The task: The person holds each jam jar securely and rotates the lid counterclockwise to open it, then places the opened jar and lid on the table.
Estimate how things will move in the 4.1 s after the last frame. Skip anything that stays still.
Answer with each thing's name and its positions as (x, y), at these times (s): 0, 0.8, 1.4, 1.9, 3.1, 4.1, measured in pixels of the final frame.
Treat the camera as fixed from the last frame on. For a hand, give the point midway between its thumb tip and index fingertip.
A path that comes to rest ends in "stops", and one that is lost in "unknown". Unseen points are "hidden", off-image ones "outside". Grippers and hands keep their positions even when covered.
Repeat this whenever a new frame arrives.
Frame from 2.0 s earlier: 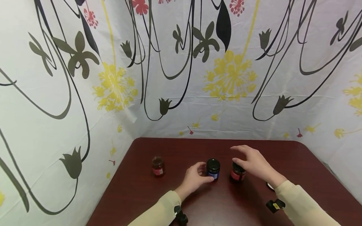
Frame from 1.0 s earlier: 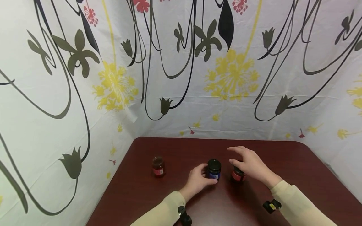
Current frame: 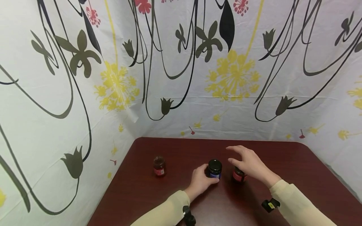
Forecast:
blue-label jam jar: (215, 172) (211, 171) (206, 170) (207, 170) (207, 172) (207, 177)
black lid with jam-stained white underside: (215, 164) (212, 164) (208, 163) (209, 163) (211, 166) (212, 171)
left hand: (219, 173) (214, 171) (209, 171) (210, 171) (211, 173) (212, 179)
right hand: (230, 154) (228, 153) (225, 154) (220, 155) (214, 162) (211, 166)

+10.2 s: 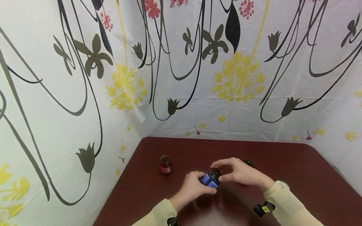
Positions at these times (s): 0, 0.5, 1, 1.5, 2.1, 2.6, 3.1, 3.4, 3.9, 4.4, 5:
blue-label jam jar: (210, 180) (211, 181) (208, 180) (204, 177) (197, 175) (192, 176) (188, 177) (185, 177) (184, 178) stops
black lid with jam-stained white underside: (216, 173) (217, 174) (217, 172) (219, 174) (220, 175) (224, 175) (229, 174) (233, 172) (237, 171) (246, 171) (260, 172)
left hand: (216, 184) (217, 186) (214, 184) (211, 182) (204, 180) (199, 179) (195, 180) (193, 180) (190, 180) stops
right hand: (218, 172) (220, 174) (220, 173) (222, 174) (226, 176) (230, 177) (236, 177) (241, 176) (245, 175) (252, 174) (261, 172)

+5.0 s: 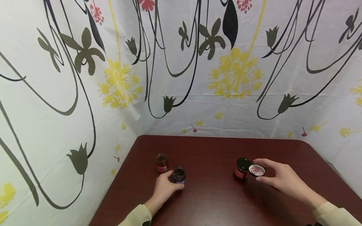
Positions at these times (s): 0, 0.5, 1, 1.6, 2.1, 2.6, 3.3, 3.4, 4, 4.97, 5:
black lid with jam-stained white underside: (257, 170) (267, 170) (274, 171) (283, 173) (291, 176) (297, 180) (299, 184) stops
left hand: (184, 179) (184, 180) (183, 181) (183, 180) (183, 180) (183, 179) (182, 179) (182, 179) (181, 179) (177, 172) (177, 172)
right hand: (258, 170) (267, 170) (273, 171) (282, 172) (291, 175) (297, 178) (299, 183) (299, 183) (298, 185) (300, 177) (300, 177)

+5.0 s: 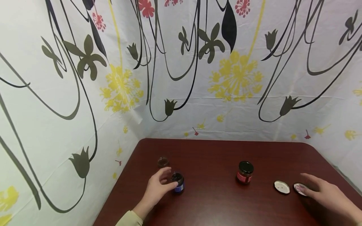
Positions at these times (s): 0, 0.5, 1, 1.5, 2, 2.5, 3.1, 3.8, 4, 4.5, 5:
left hand: (178, 175) (177, 168) (181, 162) (191, 160) (205, 161) (214, 165) (222, 166) (230, 170) (232, 171) (239, 173) (243, 173)
right hand: (303, 180) (303, 174) (299, 168) (293, 164) (287, 159) (284, 155) (276, 155) (267, 159) (266, 161) (263, 164) (263, 167)

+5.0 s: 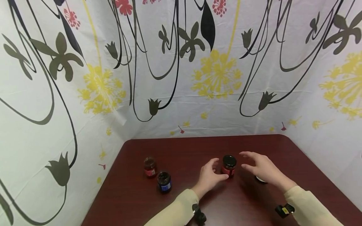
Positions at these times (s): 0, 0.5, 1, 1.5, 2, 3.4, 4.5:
red-label jam jar with black lid: (228, 166) (228, 165) (228, 165) (228, 165) (228, 166) (218, 168) (208, 168)
left hand: (227, 167) (232, 167) (233, 167) (234, 167) (233, 168) (223, 170) (213, 170)
right hand: (244, 159) (244, 161) (245, 162) (245, 162) (242, 161) (229, 162) (218, 163)

